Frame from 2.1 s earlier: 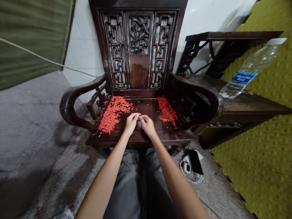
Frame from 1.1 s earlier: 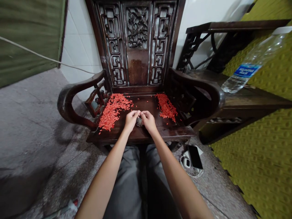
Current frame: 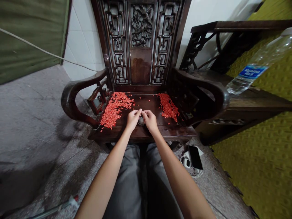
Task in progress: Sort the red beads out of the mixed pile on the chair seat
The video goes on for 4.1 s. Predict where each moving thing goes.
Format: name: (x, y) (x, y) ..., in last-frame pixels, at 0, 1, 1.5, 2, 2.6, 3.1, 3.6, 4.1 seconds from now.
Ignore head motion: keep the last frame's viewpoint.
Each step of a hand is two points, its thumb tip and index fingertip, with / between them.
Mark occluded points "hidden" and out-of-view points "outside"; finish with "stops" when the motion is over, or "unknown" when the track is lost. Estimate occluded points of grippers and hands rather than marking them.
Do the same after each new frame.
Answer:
left hand: (141, 110)/(140, 115) (141, 110)/(140, 116) (141, 109)/(140, 116) (133, 111)/(134, 111) (131, 109)/(130, 108) (129, 109)/(129, 111) (131, 109)/(133, 110) (135, 113)/(135, 115)
right hand: (143, 111)/(142, 114) (143, 111)/(142, 114) (142, 112)/(140, 113) (152, 110)/(150, 110) (145, 111)/(145, 114) (146, 111)/(145, 112) (145, 111)/(144, 111) (144, 113)/(144, 113)

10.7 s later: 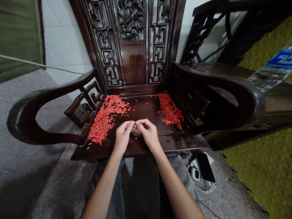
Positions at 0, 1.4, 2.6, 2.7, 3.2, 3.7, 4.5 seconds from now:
left hand: (133, 123)/(135, 124) (125, 130)/(126, 131) (134, 124)/(136, 125) (134, 124)/(135, 125) (133, 123)/(136, 126) (133, 124)/(135, 129) (131, 125)/(131, 132)

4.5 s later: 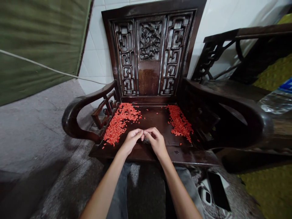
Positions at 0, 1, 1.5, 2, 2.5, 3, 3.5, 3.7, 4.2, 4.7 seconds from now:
left hand: (144, 131)/(143, 138) (136, 128)/(135, 122) (135, 124)/(134, 120) (135, 124)/(132, 121) (144, 118)/(144, 113) (131, 119)/(130, 116) (127, 122)/(128, 121) (130, 122)/(130, 122) (144, 128)/(145, 128) (145, 130)/(147, 129)
right hand: (147, 132)/(145, 133) (148, 131)/(152, 125) unknown

